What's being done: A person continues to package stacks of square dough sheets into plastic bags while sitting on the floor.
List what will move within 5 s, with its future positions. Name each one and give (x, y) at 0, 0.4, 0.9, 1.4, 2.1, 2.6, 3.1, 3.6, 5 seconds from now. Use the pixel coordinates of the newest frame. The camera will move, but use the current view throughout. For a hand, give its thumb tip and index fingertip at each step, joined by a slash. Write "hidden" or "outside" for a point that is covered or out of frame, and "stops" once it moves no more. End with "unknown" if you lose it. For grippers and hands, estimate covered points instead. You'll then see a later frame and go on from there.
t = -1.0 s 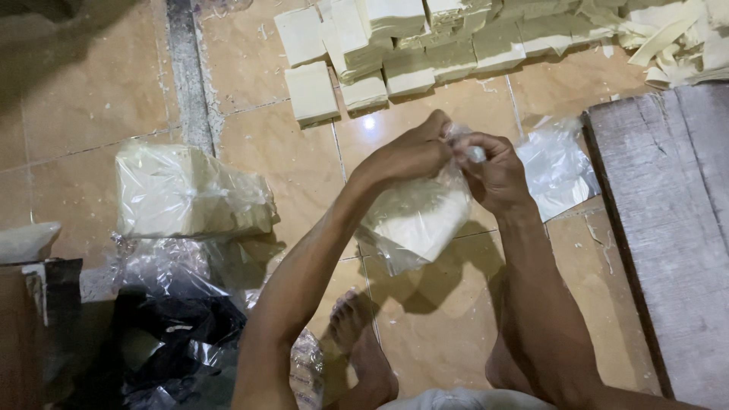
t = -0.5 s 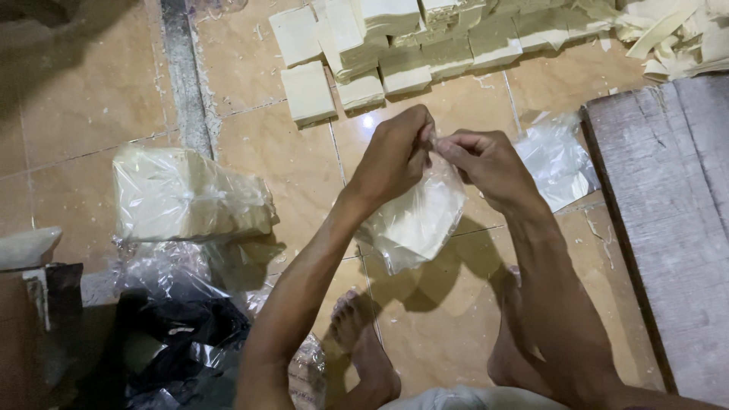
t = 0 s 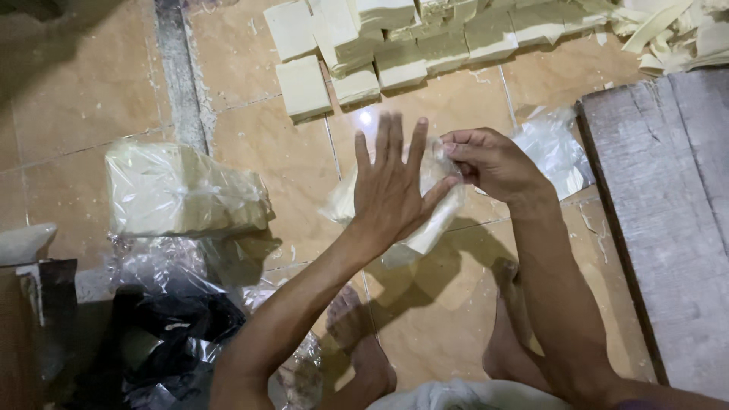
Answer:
clear plastic bag filled with dough sheets: (408, 207) (398, 194) (403, 212) (402, 209) (393, 205) (396, 202) (398, 207) (359, 184) (155, 96)
left hand: (460, 190)/(425, 125) (482, 207)/(436, 142) (432, 171)/(419, 166) (409, 149)/(416, 171) (429, 179)/(430, 129) (429, 172)/(430, 163) (425, 173)/(421, 167) (346, 188)/(358, 135) (131, 37)/(114, 14)
right hand: (453, 154)/(439, 157) (453, 153)/(445, 155) (443, 170)/(432, 166) (439, 175)/(435, 179) (439, 160)/(440, 153) (437, 167)/(441, 179) (446, 174)/(446, 170) (390, 186)/(377, 198) (303, 224)/(295, 194)

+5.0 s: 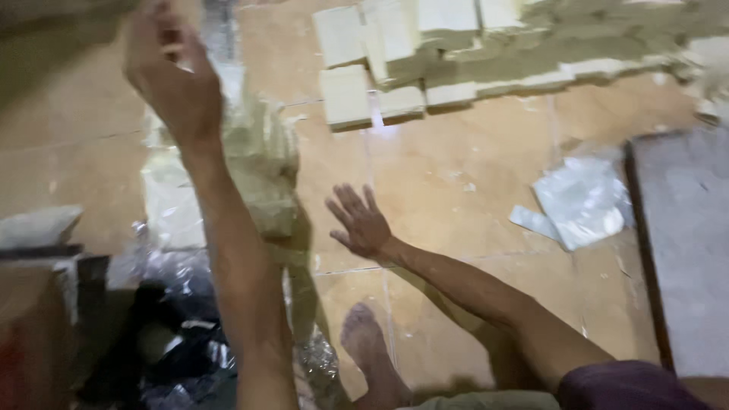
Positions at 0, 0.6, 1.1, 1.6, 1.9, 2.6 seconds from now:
empty clear plastic bag: hidden (559, 183) (454, 129) (450, 104) (442, 97) (460, 132)
left hand: (197, 46)/(185, 23) (454, 141)/(455, 123) (437, 124)/(442, 120) (440, 99)/(433, 97) (454, 87)/(443, 87) (484, 115)/(471, 129)
right hand: (333, 239)/(328, 207) (580, 165)/(581, 164) (472, 122)/(483, 99) (483, 84)/(490, 82) (476, 79)/(477, 68) (473, 129)/(471, 123)

